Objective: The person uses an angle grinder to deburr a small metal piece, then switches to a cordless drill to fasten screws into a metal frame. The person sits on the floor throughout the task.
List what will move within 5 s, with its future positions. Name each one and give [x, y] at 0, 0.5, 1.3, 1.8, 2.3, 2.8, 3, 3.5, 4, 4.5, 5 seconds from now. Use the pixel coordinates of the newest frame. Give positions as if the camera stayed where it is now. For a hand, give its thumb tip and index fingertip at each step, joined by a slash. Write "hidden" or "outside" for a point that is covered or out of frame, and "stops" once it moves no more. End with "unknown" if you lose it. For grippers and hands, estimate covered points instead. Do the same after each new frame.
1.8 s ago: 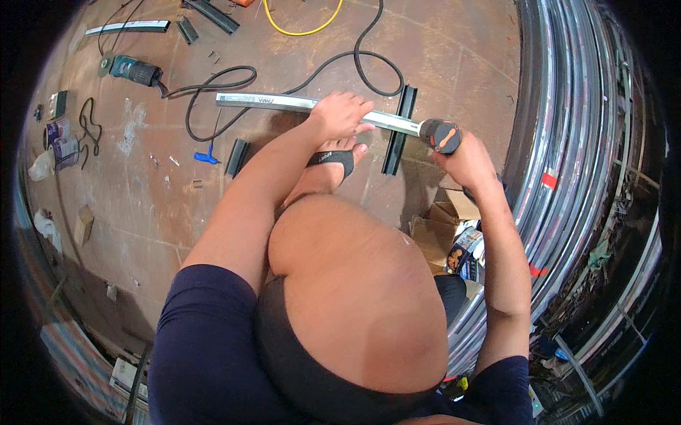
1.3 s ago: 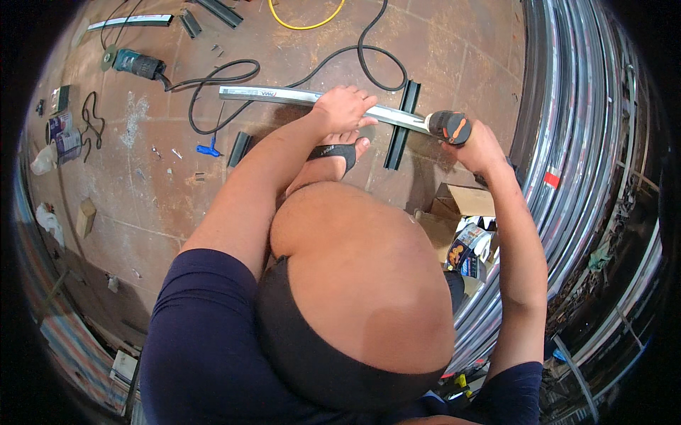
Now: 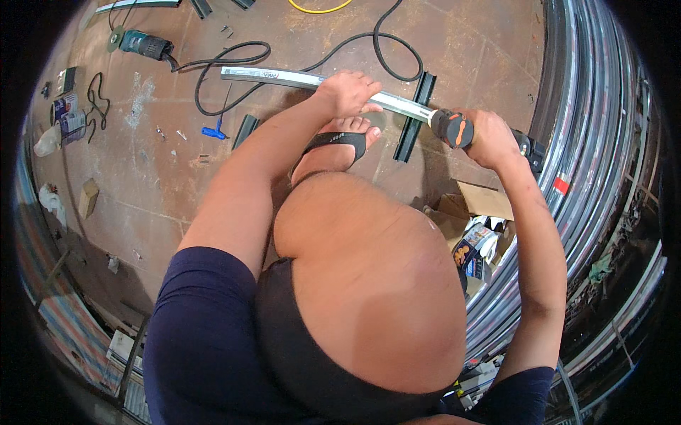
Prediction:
black and orange cordless drill: [460, 131] [457, 134] [467, 124] [465, 126] [455, 120] [455, 124] [454, 125] [458, 121] [456, 119] [447, 120] [519, 154]
silver square metal tube with lettering: [332, 86] [331, 84] [336, 86] [336, 85] [336, 86] [337, 88] [337, 89] [336, 88] [336, 88] [336, 87] [350, 78]
left hand: [377, 110]/[369, 91] [379, 109]/[372, 90] [378, 109]/[371, 90] [379, 109]/[372, 90] [379, 108]/[372, 89] [376, 109]/[371, 90] [376, 108]/[370, 90] [377, 109]/[371, 89] [376, 108]/[372, 90] [377, 110]/[372, 92] [386, 90]/[375, 73]
right hand: [468, 140]/[457, 122] [464, 133]/[452, 122] [474, 136]/[475, 125] [475, 139]/[470, 126] [469, 129]/[456, 117] [469, 128]/[457, 119] [467, 125]/[454, 116] [461, 118]/[458, 115] [458, 112]/[454, 112] [448, 109]/[451, 113] [519, 165]/[516, 130]

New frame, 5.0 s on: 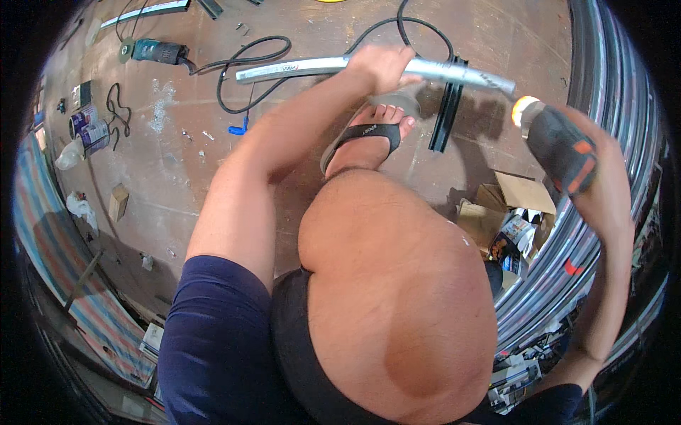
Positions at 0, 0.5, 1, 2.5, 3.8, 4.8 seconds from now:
black and orange cordless drill: [560, 149] [566, 202] [512, 163] [493, 134] [496, 115] [496, 109]
silver square metal tube with lettering: [378, 66] [395, 14] [377, 82] [367, 77] stops
left hand: [417, 78]/[403, 60] outside [362, 76]/[346, 82] [399, 94]/[405, 75] stops
right hand: [560, 160]/[557, 122] [537, 208]/[551, 186] [504, 176]/[513, 164] [493, 149]/[496, 132] [509, 116]/[494, 104] [501, 101]/[497, 99]

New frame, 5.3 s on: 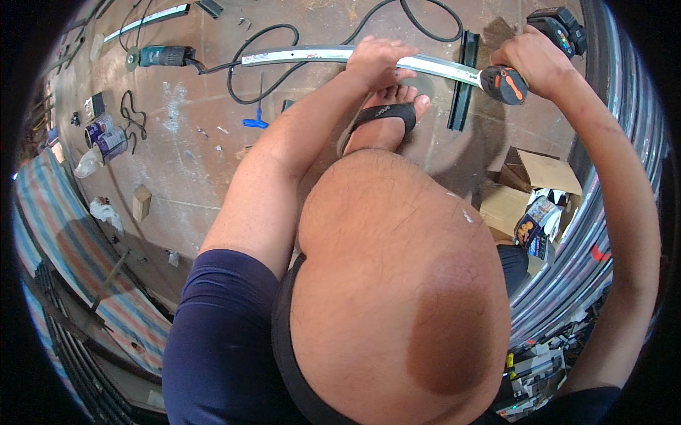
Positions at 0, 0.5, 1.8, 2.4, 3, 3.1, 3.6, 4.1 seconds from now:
black and orange cordless drill: [510, 82] [508, 82] [452, 312] [399, 286] [399, 286] [399, 286] [399, 286] hidden
silver square metal tube with lettering: [372, 57] [373, 58] [396, 52] stops
silver square metal tube: hidden hidden [418, 329] [418, 329] [421, 327] [426, 327] [456, 333] [586, 274]
left hand: [411, 73]/[416, 52] [412, 73]/[416, 52] [393, 83]/[393, 58] [435, 151]/[438, 132] [418, 147]/[418, 128] [416, 147]/[415, 127] [394, 128]/[390, 108] [478, 89]/[472, 59]
right hand: [514, 71]/[512, 72] [509, 69]/[510, 71] [436, 292]/[451, 295] [425, 282]/[420, 283] [418, 286]/[413, 283] [422, 282]/[420, 278] [464, 317]/[463, 308] [533, 218]/[536, 208]

